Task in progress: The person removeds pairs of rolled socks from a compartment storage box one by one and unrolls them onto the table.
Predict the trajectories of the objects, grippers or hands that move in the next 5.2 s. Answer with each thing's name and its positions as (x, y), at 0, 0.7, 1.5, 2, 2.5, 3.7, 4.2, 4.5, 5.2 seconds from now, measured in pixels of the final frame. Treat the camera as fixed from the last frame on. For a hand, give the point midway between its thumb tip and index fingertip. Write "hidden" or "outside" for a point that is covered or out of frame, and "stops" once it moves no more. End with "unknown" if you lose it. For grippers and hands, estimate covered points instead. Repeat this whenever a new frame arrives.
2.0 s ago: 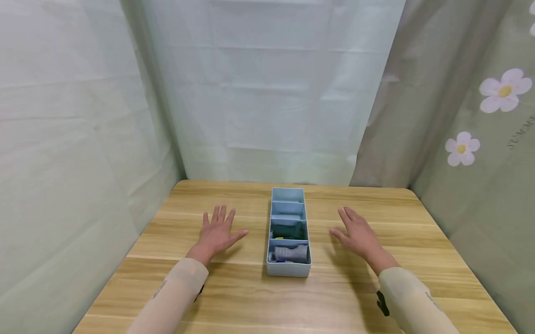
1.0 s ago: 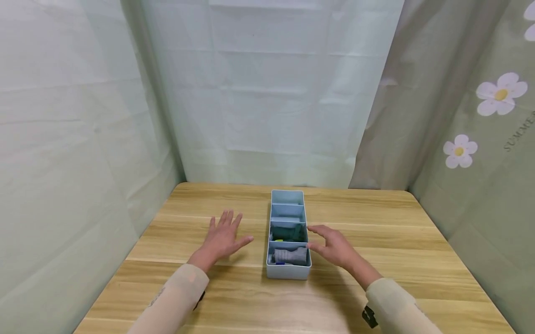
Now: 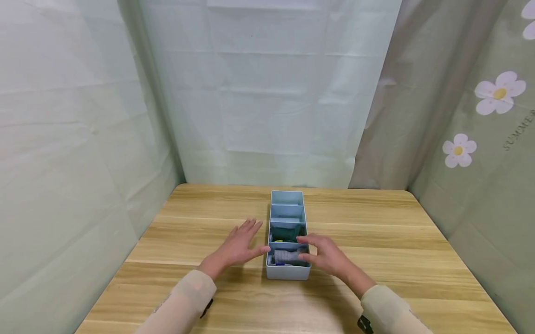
gray sock with blue logo: (287, 257) (286, 257) (287, 258) (286, 257) (287, 253) (287, 242) (291, 233) (298, 229) (316, 229)
left hand: (256, 236) (265, 251) (265, 251) unknown
right hand: (288, 248) (285, 253) (283, 259) (282, 258) (283, 252) (287, 233) (294, 216) (297, 219) (312, 223)

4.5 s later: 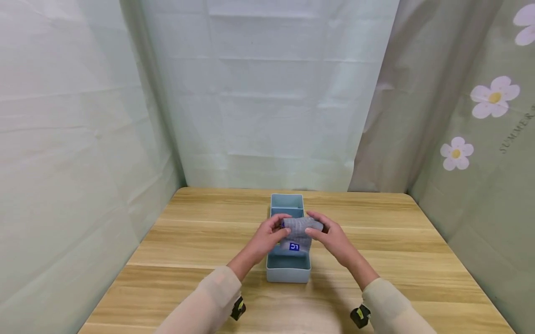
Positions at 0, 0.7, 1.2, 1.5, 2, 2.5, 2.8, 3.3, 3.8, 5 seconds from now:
gray sock with blue logo: (298, 231) (316, 231) (334, 232) (340, 236) (343, 246) (340, 255) (339, 261) stops
left hand: (283, 224) (298, 223) (307, 230) (310, 240) (330, 268) (336, 287) (334, 290) (335, 294) (333, 290) (332, 298)
right hand: (297, 221) (312, 225) (333, 225) (340, 228) (340, 238) (337, 247) (335, 253) (337, 253) (334, 257) (333, 250)

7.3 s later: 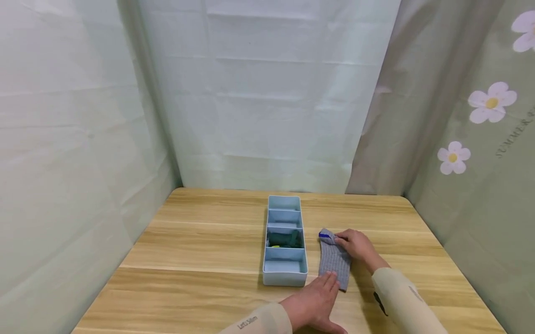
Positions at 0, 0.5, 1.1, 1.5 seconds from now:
right hand: (327, 239) (325, 234) (325, 226) (326, 229)

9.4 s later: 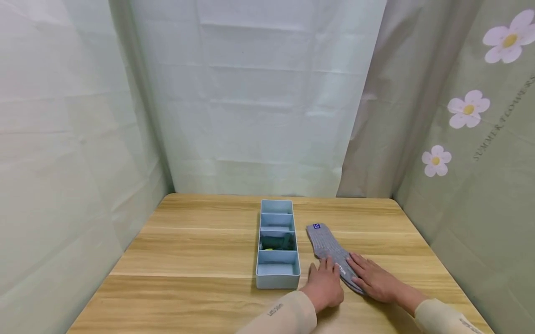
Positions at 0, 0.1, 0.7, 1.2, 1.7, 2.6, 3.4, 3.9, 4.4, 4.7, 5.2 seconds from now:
gray sock with blue logo: (336, 255) (336, 256) (337, 256) (338, 258) (339, 259) (343, 259) (348, 259) (356, 257) (378, 266) (372, 260) (368, 257)
gray sock with blue logo: hidden hidden hidden hidden hidden (328, 258) (331, 256) (340, 264) stops
left hand: (331, 279) (330, 280) (324, 274) (321, 270) (319, 266) (320, 269) (325, 269) unknown
right hand: (342, 270) (341, 271) (338, 279) (338, 271) (340, 255) (345, 250) (349, 253) (359, 254) (379, 259) (362, 263) (358, 256)

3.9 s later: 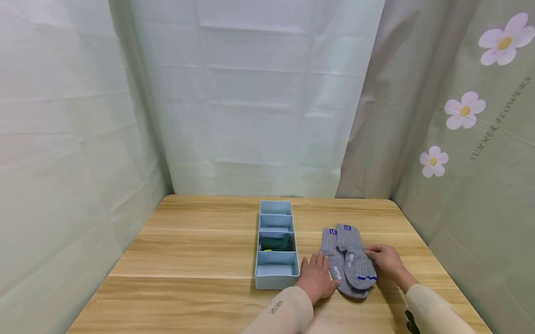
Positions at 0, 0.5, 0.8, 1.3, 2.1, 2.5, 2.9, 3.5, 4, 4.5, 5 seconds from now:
gray sock with blue logo: (355, 256) (377, 265) (371, 259) (367, 256) (374, 268) stops
right hand: (358, 254) (378, 260) (361, 263) (357, 256) (338, 226) (312, 225) (291, 234) (286, 243) stops

